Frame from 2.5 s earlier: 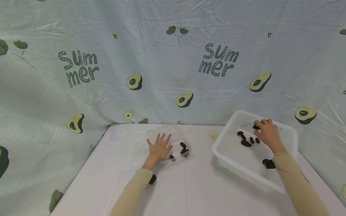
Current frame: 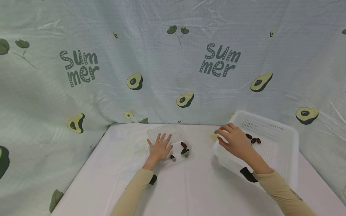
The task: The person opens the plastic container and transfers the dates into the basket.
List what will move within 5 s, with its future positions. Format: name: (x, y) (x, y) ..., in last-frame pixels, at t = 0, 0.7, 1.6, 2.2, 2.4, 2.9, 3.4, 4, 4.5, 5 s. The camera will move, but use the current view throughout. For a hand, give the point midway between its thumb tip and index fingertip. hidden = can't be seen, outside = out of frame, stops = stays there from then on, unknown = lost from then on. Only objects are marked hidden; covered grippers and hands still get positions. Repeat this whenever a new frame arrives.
right hand: (214, 136) (181, 142) (178, 144) (177, 144) (177, 144) (177, 142) (178, 140) (203, 134) (232, 125) (246, 127)

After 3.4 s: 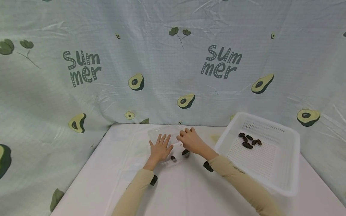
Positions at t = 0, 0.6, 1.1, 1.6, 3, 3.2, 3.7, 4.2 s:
right hand: (179, 141) (204, 135) (233, 127) (247, 128) (251, 134) (248, 132) (237, 130) (218, 132)

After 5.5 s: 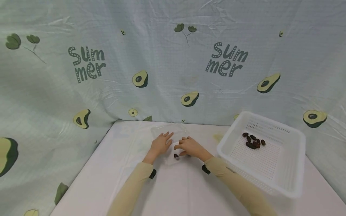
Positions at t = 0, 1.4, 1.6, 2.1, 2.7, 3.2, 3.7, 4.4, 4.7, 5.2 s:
dark brown date: (176, 156) (178, 149) (180, 146) (193, 144) (231, 137) (251, 127) (258, 133) hidden hidden hidden
right hand: (175, 154) (176, 150) (177, 147) (192, 144) (228, 138) (248, 127) (258, 134) (256, 139) (254, 138) (247, 136)

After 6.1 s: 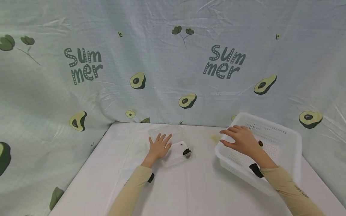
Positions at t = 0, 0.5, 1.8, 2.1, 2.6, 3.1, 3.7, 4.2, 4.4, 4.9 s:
long dark date: (186, 151) (186, 151) (184, 152) (184, 153) (183, 152) (183, 148) (196, 139) (234, 132) (244, 129) (249, 133)
right hand: (218, 137) (197, 139) (181, 154) (182, 156) (181, 153) (180, 149) (193, 140) (230, 132) (241, 129) (248, 130)

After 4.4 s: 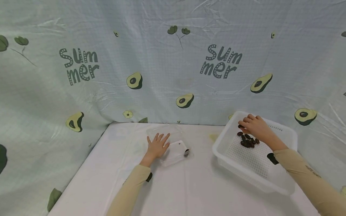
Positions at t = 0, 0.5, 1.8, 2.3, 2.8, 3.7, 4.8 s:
long dark date: (241, 126) (246, 130) (236, 136) stops
right hand: (238, 126) (244, 127) (238, 125) (227, 125) (204, 133) (180, 150) (182, 151)

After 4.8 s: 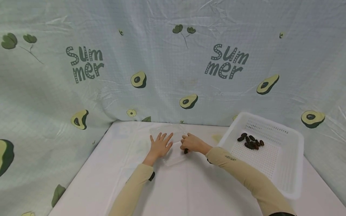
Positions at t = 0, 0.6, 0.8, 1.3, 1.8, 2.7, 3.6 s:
long dark date: (186, 151) (186, 145) (194, 142) (230, 133) (254, 130) (267, 141) (269, 150)
right hand: (185, 152) (185, 144) (192, 142) (227, 135) (251, 131) (264, 142) (264, 139)

